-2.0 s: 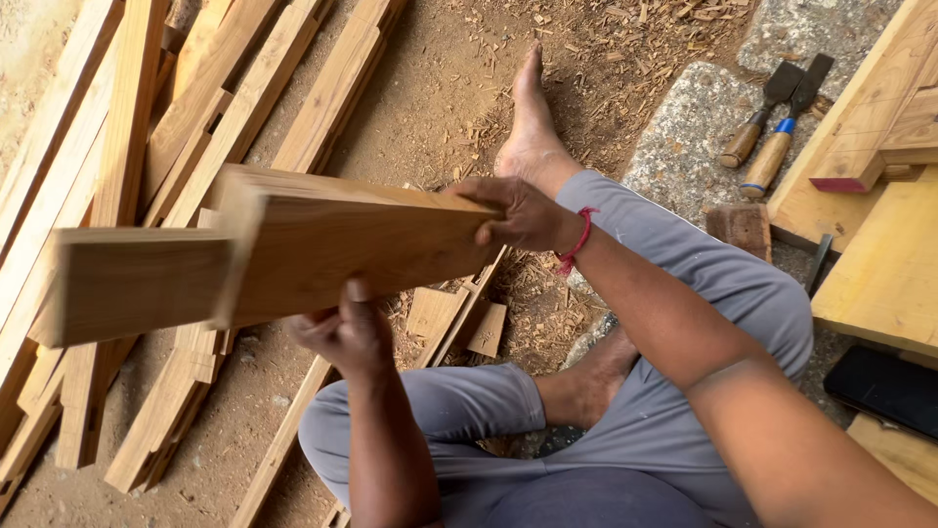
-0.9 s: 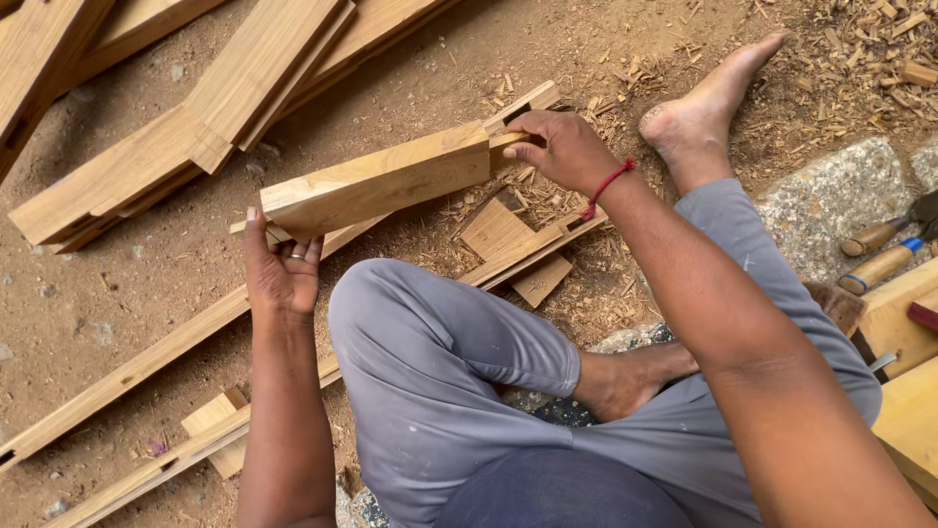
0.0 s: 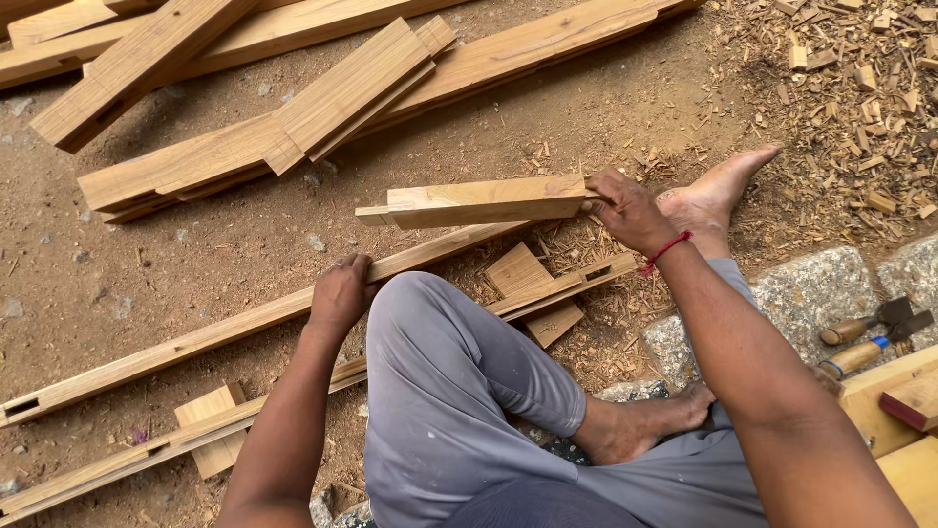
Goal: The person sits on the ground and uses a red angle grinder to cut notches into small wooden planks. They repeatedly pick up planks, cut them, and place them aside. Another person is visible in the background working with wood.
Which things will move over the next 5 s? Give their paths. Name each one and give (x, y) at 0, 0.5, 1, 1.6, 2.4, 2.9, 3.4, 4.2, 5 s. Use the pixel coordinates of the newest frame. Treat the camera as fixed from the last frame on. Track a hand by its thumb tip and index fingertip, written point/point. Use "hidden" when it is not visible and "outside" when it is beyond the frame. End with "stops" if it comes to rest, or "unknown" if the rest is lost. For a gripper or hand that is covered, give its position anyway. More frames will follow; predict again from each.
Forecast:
short wooden plank with tenon ends: (484, 201) (477, 223) (485, 221) (480, 221) (480, 221) (480, 221) (480, 221) (475, 228) (487, 221)
red angle grinder: hidden hidden hidden outside outside (823, 464) (772, 350) (638, 236) (636, 233)
left hand: (376, 284)/(363, 262) (382, 266)/(370, 248) (372, 274)/(365, 242) outside (234, 500)/(255, 433) outside/(632, 495) (619, 436)/(620, 386) (470, 244)/(465, 220) (478, 241)/(475, 213)
right hand: (582, 205)/(582, 194) (573, 201)/(565, 188) (596, 196)/(603, 175) (414, 464)/(418, 424) outside/(452, 487) (679, 454)/(661, 388) (685, 372)/(688, 341) (604, 294)/(644, 226) (599, 289)/(639, 219)

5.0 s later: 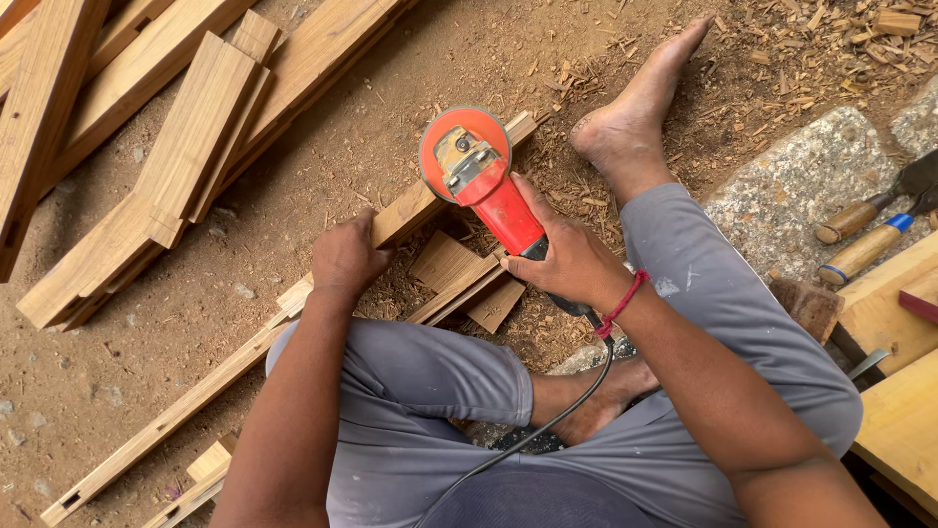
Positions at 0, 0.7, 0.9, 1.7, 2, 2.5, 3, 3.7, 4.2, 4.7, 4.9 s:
short wooden plank with tenon ends: (388, 224) (387, 225) (385, 227) (363, 241) (363, 257) (363, 257) (385, 233) (370, 239) (377, 231) (386, 229) (387, 222)
red angle grinder: (501, 208) (503, 211) (505, 210) (537, 190) (578, 179) (575, 207) (525, 217) (535, 194) (508, 211) (513, 214) (516, 216)
left hand: (391, 246)/(377, 218) (390, 249)/(372, 223) (387, 248)/(372, 221) (381, 253)/(364, 218) (491, 284)/(453, 253) (592, 342)/(566, 328) (415, 235)/(387, 218) (405, 236)/(379, 218) (407, 237)/(380, 223) (409, 237)/(382, 221) (411, 236)/(381, 215)
right hand: (508, 266)/(525, 166) (506, 268)/(524, 170) (505, 267)/(524, 170) (536, 243)/(567, 153) (557, 234)/(606, 150) (544, 260)/(596, 175) (523, 276)/(543, 179) (533, 255)/(561, 156) (509, 272)/(526, 175) stops

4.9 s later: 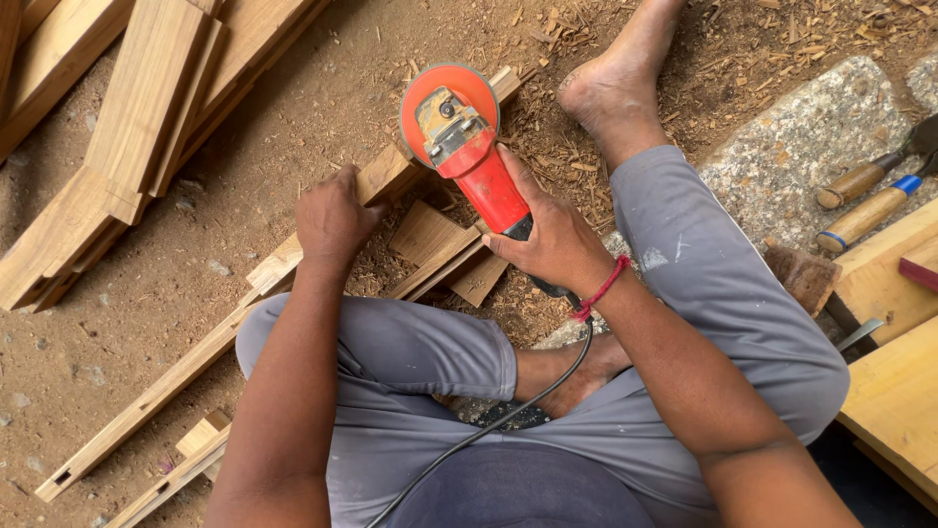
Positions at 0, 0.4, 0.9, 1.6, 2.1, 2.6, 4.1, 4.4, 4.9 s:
short wooden plank with tenon ends: (361, 191) (361, 191) (338, 213) (349, 199) (436, 207) (442, 264) (431, 241) stops
red angle grinder: (487, 179) (483, 178) (498, 174) (682, 224) (708, 262) (690, 280) (613, 233) (662, 233) (617, 239)
left hand: (388, 205)/(355, 183) (386, 202)/(355, 185) (380, 202)/(351, 188) (353, 200)/(343, 172) (458, 171)/(450, 149) (630, 418)/(615, 372) (471, 252)/(459, 154) stops
right hand: (486, 243)/(505, 138) (487, 240)/(506, 138) (505, 235)/(525, 132) (644, 279)/(707, 182) (670, 314)/(730, 230) (646, 345)/(717, 242) (593, 294)/(657, 199) (621, 289)/(712, 197) (593, 301)/(660, 209)

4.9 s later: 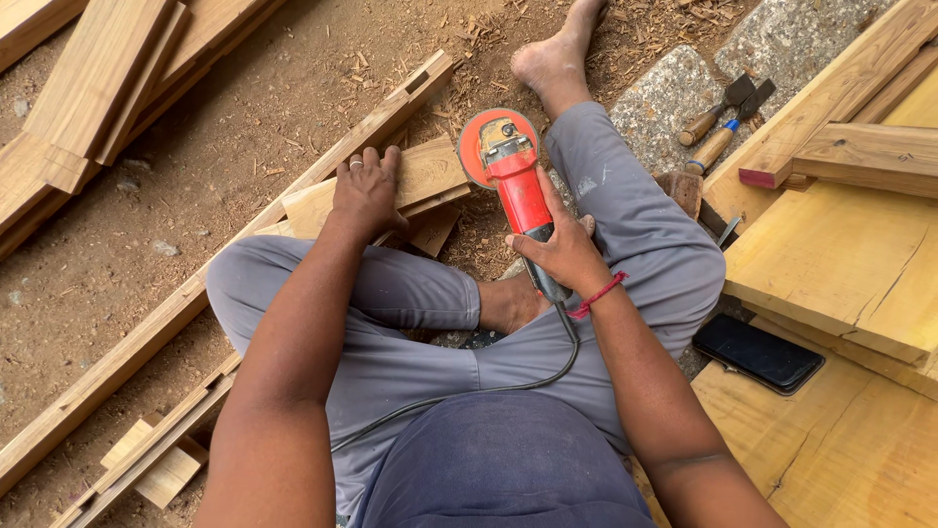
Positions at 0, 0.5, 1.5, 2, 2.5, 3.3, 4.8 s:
short wooden plank with tenon ends: (378, 191) (372, 194) (363, 198) (371, 190) (379, 185) (354, 183) (373, 188)
red angle grinder: (519, 191) (556, 202) (543, 177) (552, 175) (517, 192) (613, 201) (546, 193)
left hand: (405, 234)/(392, 150) (403, 233)/(387, 147) (399, 232)/(381, 151) (399, 236)/(385, 149) (400, 234)/(388, 147) (387, 185)/(376, 147) (440, 146)/(419, 147)
right hand: (509, 243)/(544, 165) (538, 250)/(582, 178) (529, 229)/(570, 151) (530, 221)/(576, 149) (507, 245)/(543, 167) (590, 241)/(644, 176) (528, 240)/(579, 167)

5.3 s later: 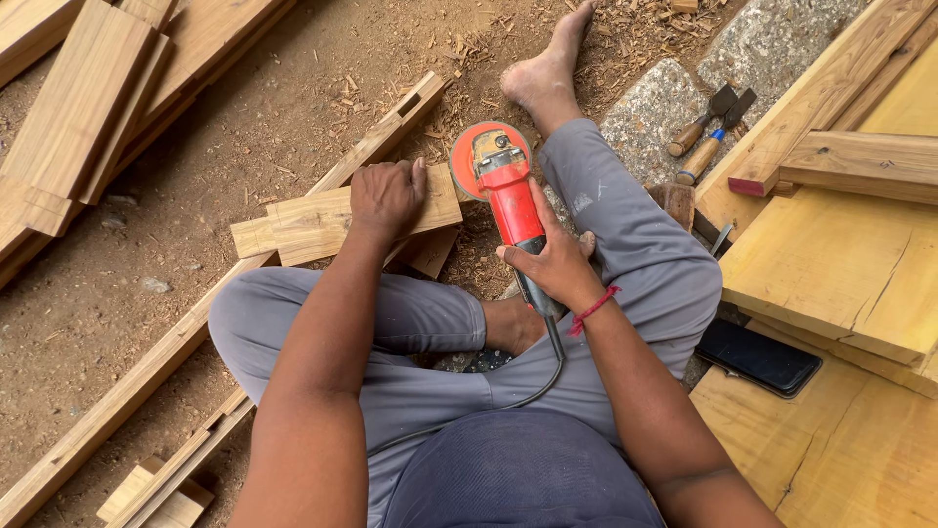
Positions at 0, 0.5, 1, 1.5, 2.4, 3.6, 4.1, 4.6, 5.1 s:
short wooden plank with tenon ends: (363, 214) (361, 211) (357, 213) (353, 214) (354, 209) (321, 221) (321, 221) (321, 221) (414, 210)
red angle grinder: (511, 205) (518, 224) (512, 209) (512, 200) (539, 212) outside outside outside outside
left hand: (421, 158)/(406, 189) (411, 151)/(399, 189) (407, 153)/(395, 192) (403, 156)/(393, 187) (401, 156)/(391, 190) outside outside unknown
right hand: (500, 254)/(538, 179) (511, 276)/(547, 200) (503, 258)/(540, 182) (502, 246)/(538, 172) (527, 260)/(566, 187) unknown

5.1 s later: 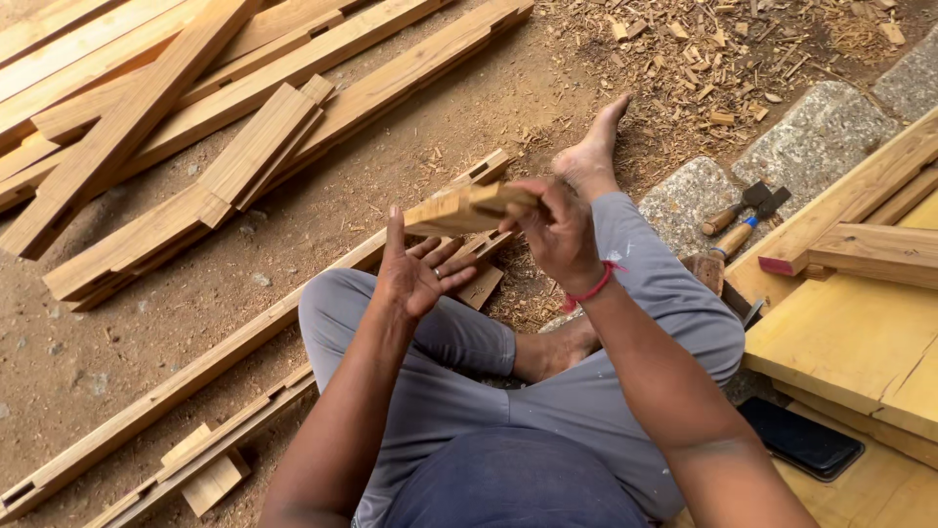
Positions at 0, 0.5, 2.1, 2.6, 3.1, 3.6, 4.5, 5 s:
short wooden plank with tenon ends: (462, 211) (479, 153) (519, 181) (510, 186) (512, 186) (509, 189) (515, 182) (502, 185)
left hand: (396, 215)/(441, 240) (489, 180)/(481, 164) (493, 242)/(481, 223) (491, 236)/(474, 221) (479, 233)/(469, 220) (475, 234)/(468, 221) (480, 233)/(476, 220) (261, 305)/(241, 296)
right hand: (518, 210)/(514, 199) (593, 285)/(597, 267) unknown

